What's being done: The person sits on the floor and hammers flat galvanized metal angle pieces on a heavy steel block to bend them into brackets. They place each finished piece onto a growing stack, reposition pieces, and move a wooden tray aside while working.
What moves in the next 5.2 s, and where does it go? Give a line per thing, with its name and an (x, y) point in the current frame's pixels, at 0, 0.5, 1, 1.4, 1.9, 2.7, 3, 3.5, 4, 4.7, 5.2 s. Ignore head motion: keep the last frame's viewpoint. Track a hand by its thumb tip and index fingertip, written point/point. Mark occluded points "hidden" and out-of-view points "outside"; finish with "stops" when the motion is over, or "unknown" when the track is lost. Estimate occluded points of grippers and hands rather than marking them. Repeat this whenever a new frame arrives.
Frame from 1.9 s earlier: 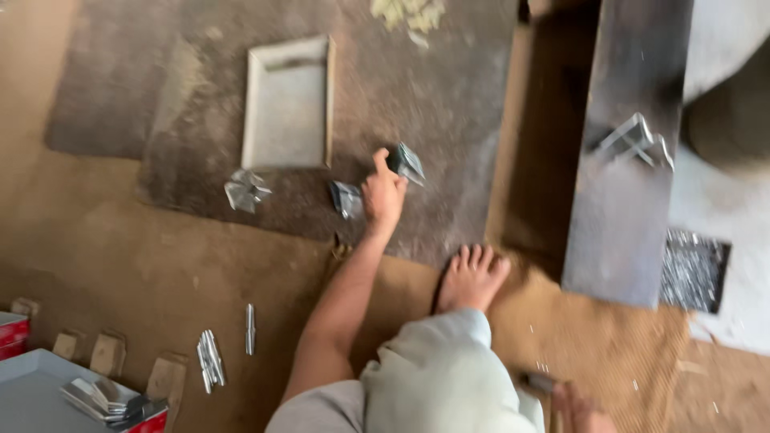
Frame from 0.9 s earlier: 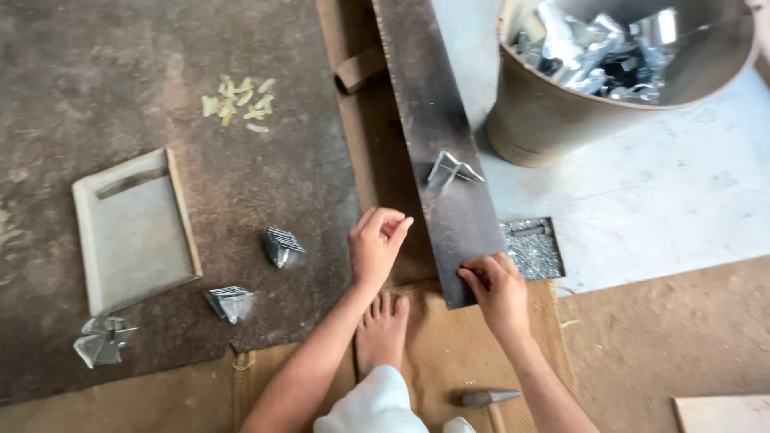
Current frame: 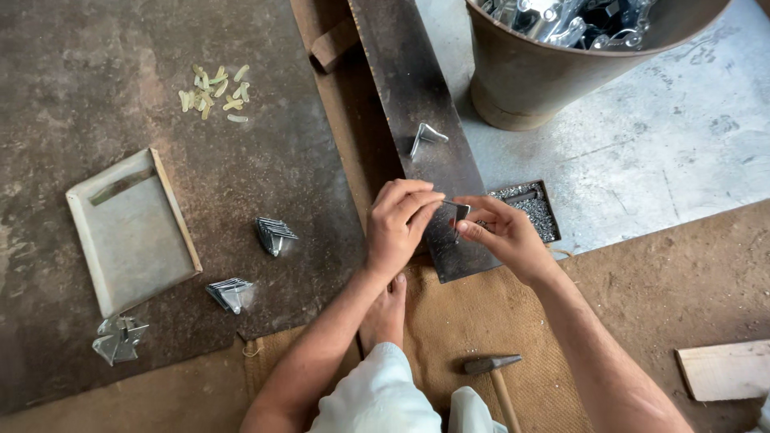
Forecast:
wooden-handled hammer: (500, 388) (500, 388) (500, 388) (500, 388) (500, 388) (500, 388) (500, 388) (500, 388) (500, 388) (496, 367) (500, 277)
galvanized corner bracket: (455, 214) (444, 211) (445, 208) (426, 224) (426, 237) (399, 206) (419, 222) (430, 229) (406, 209) (428, 209) (458, 225)
galvanized corner bracket: (457, 214) (441, 207) (441, 206) (422, 217) (426, 230) (397, 201) (412, 215) (425, 223) (438, 191) (455, 194) (455, 194)
galvanized corner bracket: (460, 214) (442, 205) (442, 204) (424, 214) (438, 226) (436, 174) (440, 164) stops
left hand: (440, 207)/(436, 195) (440, 232)/(417, 184) (416, 215)/(408, 192) (431, 230)/(426, 199) (435, 240)/(432, 208) (409, 214)/(399, 182) (420, 229)/(414, 200) (430, 235)/(425, 206) (393, 206)/(382, 192) (415, 205)/(412, 196) (439, 220)/(442, 208)
right hand: (464, 229)/(458, 203) (451, 213)/(444, 199) (445, 223)/(444, 198) (447, 227)/(437, 206) (445, 231)/(436, 220) (447, 165)/(449, 167) (447, 200)/(445, 197) (441, 223)/(433, 219) (460, 182)/(455, 189) (504, 396)/(512, 390) (516, 319)/(518, 333)

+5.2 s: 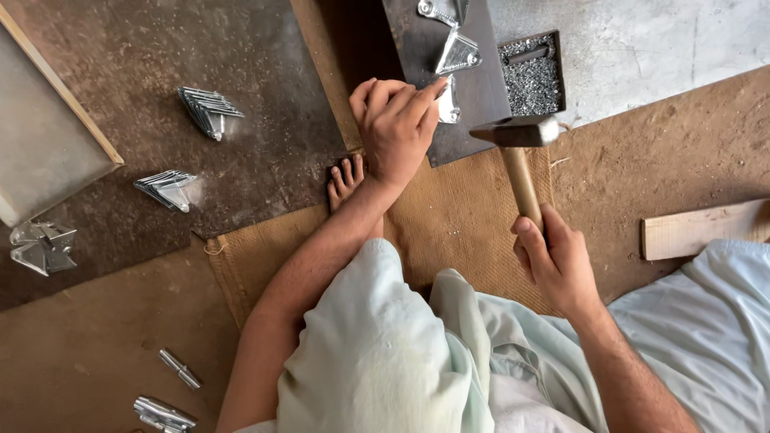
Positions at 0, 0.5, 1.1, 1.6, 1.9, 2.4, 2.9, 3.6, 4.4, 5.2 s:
wooden-handled hammer: (521, 180) (538, 170) (504, 270) (503, 289) (503, 289) (495, 284) (530, 202) (581, 234) (485, 282) (485, 282)
galvanized corner bracket: (445, 101) (450, 111) (442, 144) (433, 193) (421, 177) (456, 118) (461, 127) (462, 123) (209, 116) (226, 133)
galvanized corner bracket: (457, 54) (457, 54) (457, 54) (457, 54) (457, 54) (457, 54) (457, 54) (457, 54) (457, 54) (437, 72)
left hand: (434, 97)/(441, 79) (446, 106)/(451, 88) (441, 135)/(434, 115) (419, 199)/(465, 155) (422, 175)/(435, 158) (448, 109)/(453, 93) (452, 122)/(461, 104) (456, 113)/(467, 97) (223, 119)/(153, 108) (435, 63)/(435, 49)
right hand: (522, 223)/(519, 236) (527, 200)/(547, 208) (504, 278)/(516, 283) (491, 226)/(485, 218) (474, 156)/(478, 150) (490, 307)/(502, 294) (525, 243)/(529, 259) (511, 220)/(525, 221) (485, 239)/(479, 236) (462, 195)/(487, 170)

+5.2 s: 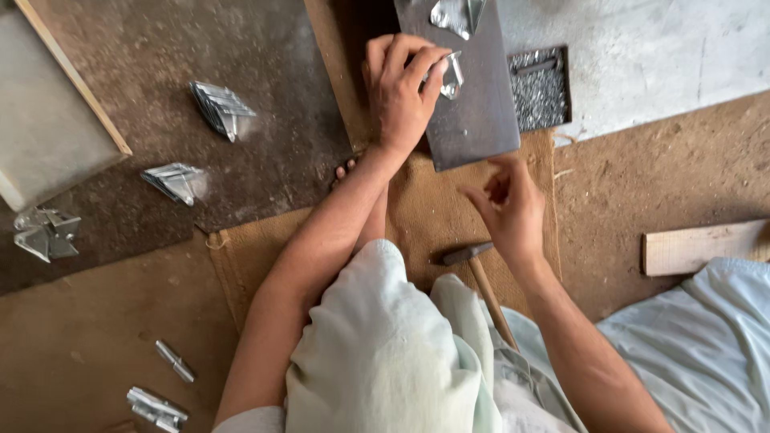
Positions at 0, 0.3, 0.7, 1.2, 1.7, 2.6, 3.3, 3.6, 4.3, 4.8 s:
wooden-handled hammer: (486, 289) (485, 283) (516, 208) (522, 201) (514, 197) (485, 293) (489, 278) (505, 201) (511, 199) (503, 186)
galvanized corner bracket: (445, 75) (449, 99) (458, 118) (462, 129) (466, 129) (430, 98) (461, 127) stops
left hand: (444, 65)/(444, 51) (446, 89)/(441, 76) (453, 109)/(453, 98) (451, 121)/(462, 105) (456, 120)/(464, 106) (421, 93)/(424, 73) (455, 121)/(459, 106) (454, 116)/(466, 100) stops
right hand: (464, 197)/(490, 174) (481, 306)/(492, 297) (518, 245)/(510, 255) (514, 212)/(522, 228) (500, 220)/(508, 228) (456, 146)/(465, 141) (479, 299)/(484, 290) (507, 249)/(512, 262) (510, 223)/(528, 235) (503, 226)/(512, 243)

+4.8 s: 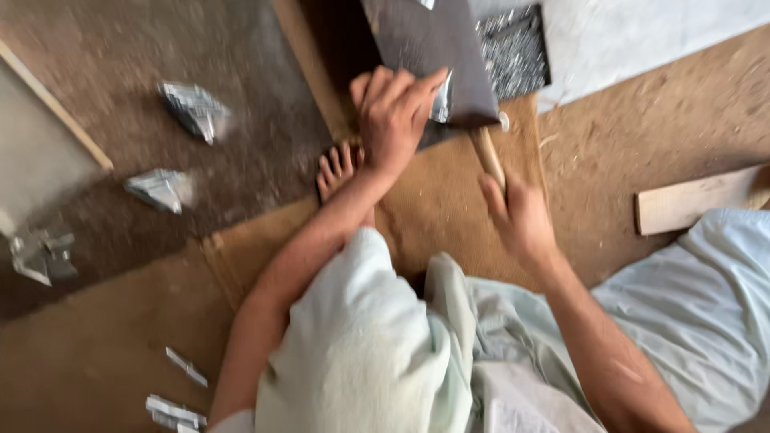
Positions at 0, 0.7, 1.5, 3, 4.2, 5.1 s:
wooden-handled hammer: (488, 156) (476, 248) (476, 248) (523, 201) (496, 262) (496, 262)
galvanized corner bracket: (440, 97) (169, 195) stops
galvanized corner bracket: outside outside outside (433, 102) (442, 97) (425, 82)
left hand: (434, 92)/(441, 76) (177, 190)/(171, 203) (408, 21)/(386, 2) (423, 100)/(428, 86) (428, 83)/(436, 66) (407, 75)/(403, 74)
right hand: (492, 197)/(502, 214) (472, 188)/(462, 187) (447, 135)/(459, 109) (515, 223)/(514, 239) (513, 244)/(498, 232) (485, 247)/(500, 228)

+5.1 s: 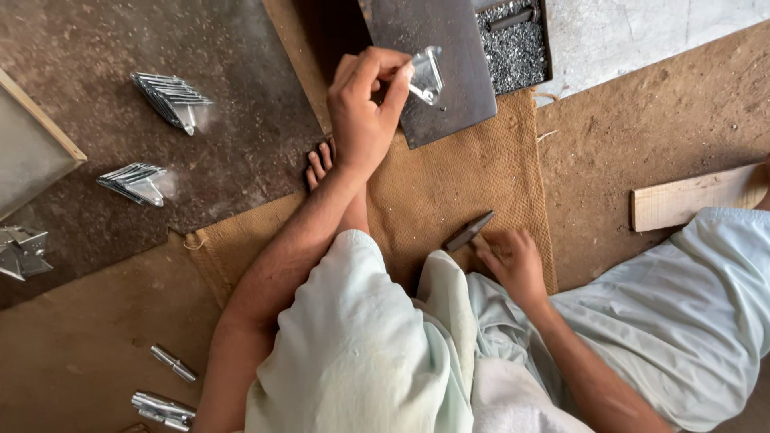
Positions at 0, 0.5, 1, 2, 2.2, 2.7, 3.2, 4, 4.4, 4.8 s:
wooden-handled hammer: (488, 257) (488, 257) (488, 257) (495, 218) (496, 216) (514, 178) (486, 139) (484, 249) (491, 244) (491, 244)
galvanized corner bracket: (423, 76) (358, 63) (422, 64) (421, 80) (429, 81) (438, 87) (439, 90) (389, 130) (230, 186) (137, 184)
left hand: (404, 66)/(399, 65) (345, 70)/(341, 68) (403, 64)/(400, 54) (410, 75)/(413, 59) (416, 78)/(418, 62) (425, 85)/(430, 65) (430, 86)/(435, 69) (371, 126)/(383, 116) (230, 173)/(191, 166) (139, 179)/(90, 186)
right hand: (480, 243)/(495, 224) (443, 115)/(446, 104) (469, 191)/(487, 176) (499, 251)/(494, 244) (499, 249)/(501, 233) (515, 216)/(530, 173) (500, 194)/(507, 148) (490, 252)/(497, 254) (518, 71)/(503, 43) unknown

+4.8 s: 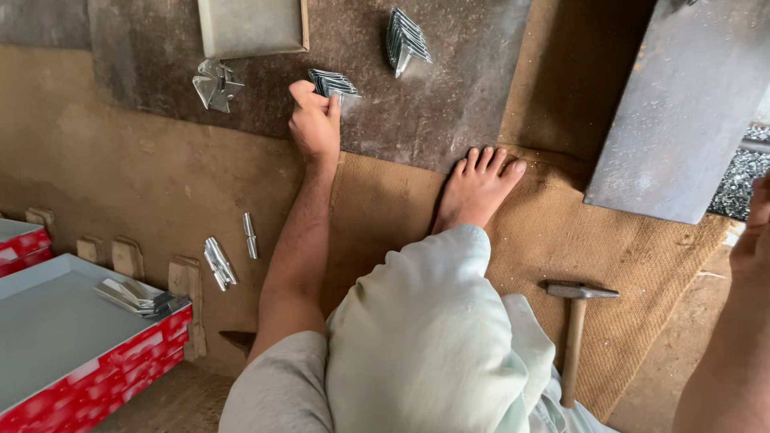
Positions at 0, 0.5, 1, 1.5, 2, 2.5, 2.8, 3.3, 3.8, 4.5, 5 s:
wooden-handled hammer: (575, 333) (575, 333) (575, 333) (575, 333) (575, 333) (591, 331) (615, 333) (659, 294) (676, 277) (667, 274) (588, 369)
nested bunch of metal brackets: hidden outside (732, 28) (754, 32) (767, 43) stops
galvanized corner bracket: hidden hidden (706, 37) (707, 42) (702, 38) (650, 95) (703, 106) (671, 154) (666, 169) (670, 167) (639, 161)
left hand: (341, 91)/(310, 76) (567, 65)/(551, 60) (675, 31)/(670, 19) (707, 72)/(706, 6) (675, 99)/(668, 50) (640, 133)/(636, 126) (662, 116)/(661, 78) (663, 141)/(653, 137) (657, 154)/(656, 151) (664, 148)/(663, 149) (652, 143)/(668, 132)

